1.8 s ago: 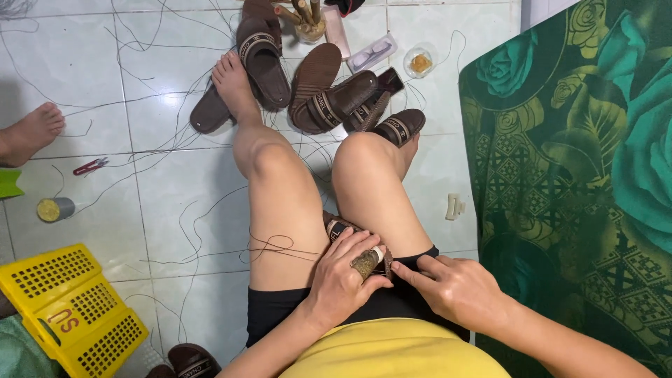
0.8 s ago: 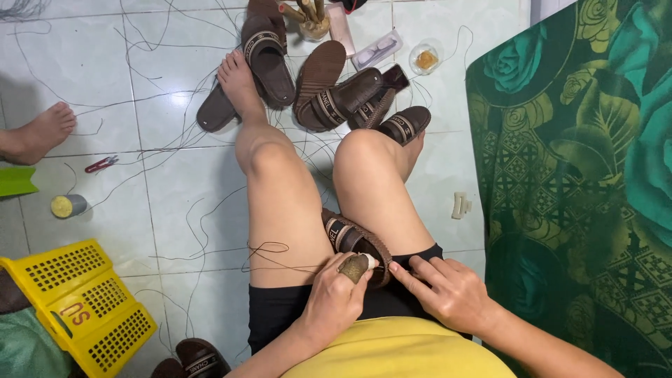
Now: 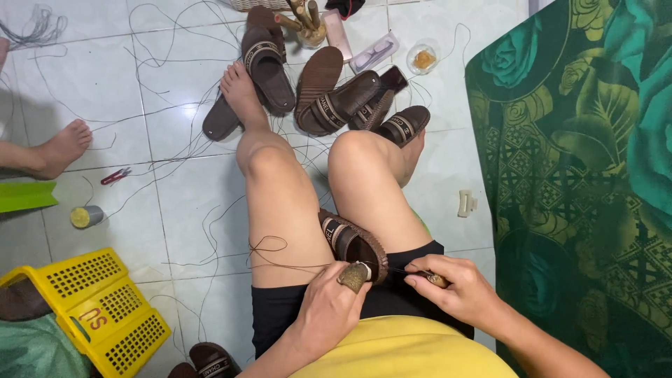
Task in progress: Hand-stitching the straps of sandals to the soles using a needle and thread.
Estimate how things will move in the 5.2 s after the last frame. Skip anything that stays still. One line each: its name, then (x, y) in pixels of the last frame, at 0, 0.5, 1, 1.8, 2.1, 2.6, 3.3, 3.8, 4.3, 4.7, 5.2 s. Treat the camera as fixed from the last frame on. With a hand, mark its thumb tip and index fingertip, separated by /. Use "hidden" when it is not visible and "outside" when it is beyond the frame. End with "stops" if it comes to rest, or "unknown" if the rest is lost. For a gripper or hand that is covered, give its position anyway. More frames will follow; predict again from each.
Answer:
brown slide sandal with partly stitched strap: (355, 246) (356, 242) (357, 241) (354, 244) (352, 247) (355, 243) (353, 250) (347, 257) (349, 239) (355, 243) (355, 243)
wooden-handled stitching awl: (428, 277) (427, 288) (432, 283) (399, 280) (610, 210) (417, 257) (402, 249) (400, 280) (396, 276) (413, 292) (422, 294)
dark stitching thread: (273, 252) (272, 251) (275, 250) (273, 253) (461, 230) (287, 268) (277, 231) (262, 245) (308, 297) (363, 290) (285, 266)
left hand: (367, 283)/(364, 278) (381, 273)/(373, 277) (377, 266)/(372, 279) (366, 274)/(370, 310) (352, 272)/(355, 265) (368, 276)/(364, 276) (344, 161)/(351, 173) (300, 257)/(307, 264) (268, 314)/(262, 311) (330, 324)/(330, 312) (210, 228)/(213, 224)
right hand: (410, 284)/(409, 270) (402, 287)/(401, 289) (405, 286)/(406, 287) (398, 286)/(392, 274) (622, 177)/(610, 169) (400, 266)/(398, 257) (377, 263)/(376, 259) (387, 283)/(377, 251) (372, 284)/(372, 250) (390, 306)/(394, 309) (430, 307)/(403, 276)

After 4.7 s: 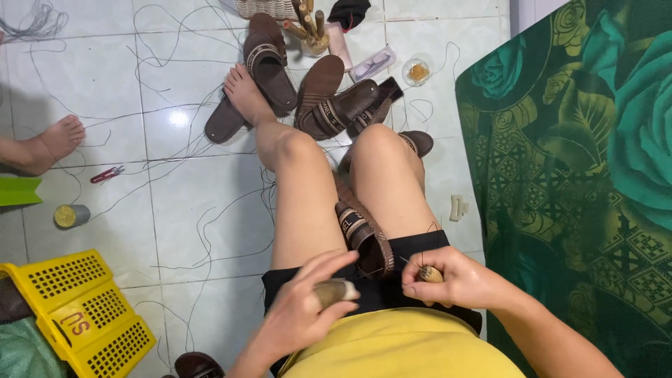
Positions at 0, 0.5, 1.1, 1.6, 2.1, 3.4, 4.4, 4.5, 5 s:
wooden-handled stitching awl: (427, 273) (436, 273) (425, 273) (432, 273) (425, 269) (441, 276) (409, 285) stops
dark stitching thread: (378, 273) (297, 254) (301, 246) (305, 245) (307, 240) (303, 255) (299, 254) stops
left hand: (351, 302)/(348, 292) (225, 213)/(227, 210) (390, 278)/(383, 239) (402, 272)/(379, 265) (401, 269)/(386, 253) (388, 264)/(382, 253) (380, 276)/(376, 288) (379, 275)/(375, 291) (375, 281)/(372, 291)
right hand: (405, 287)/(409, 290) (445, 286)/(417, 258) (421, 280)/(399, 259) (446, 281)/(408, 257) (421, 272)/(402, 255) (457, 291)/(427, 266) (407, 296)/(402, 279) (407, 291)/(401, 276) (407, 289)/(402, 277)

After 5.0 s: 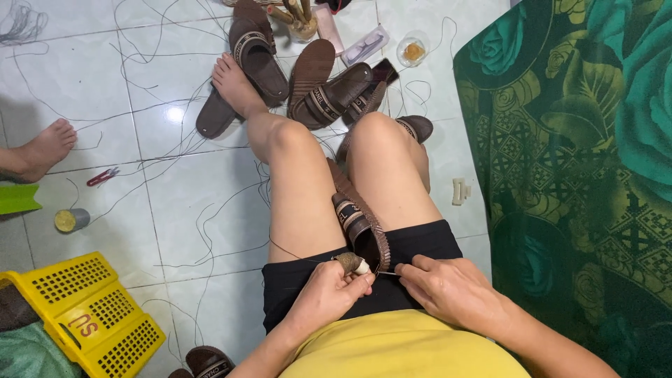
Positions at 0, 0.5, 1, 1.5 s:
wooden-handled stitching awl: (404, 275) (606, 207) (413, 258) (415, 247)
dark stitching thread: (289, 253) (465, 233) (289, 251) (302, 197)
left hand: (370, 277)/(368, 286) (360, 264)/(367, 258) (368, 266)/(365, 262) (371, 135)/(373, 146)
right hand: (405, 282)/(400, 269) (620, 187)/(600, 171) (399, 263)/(401, 260) (396, 262)/(394, 266)

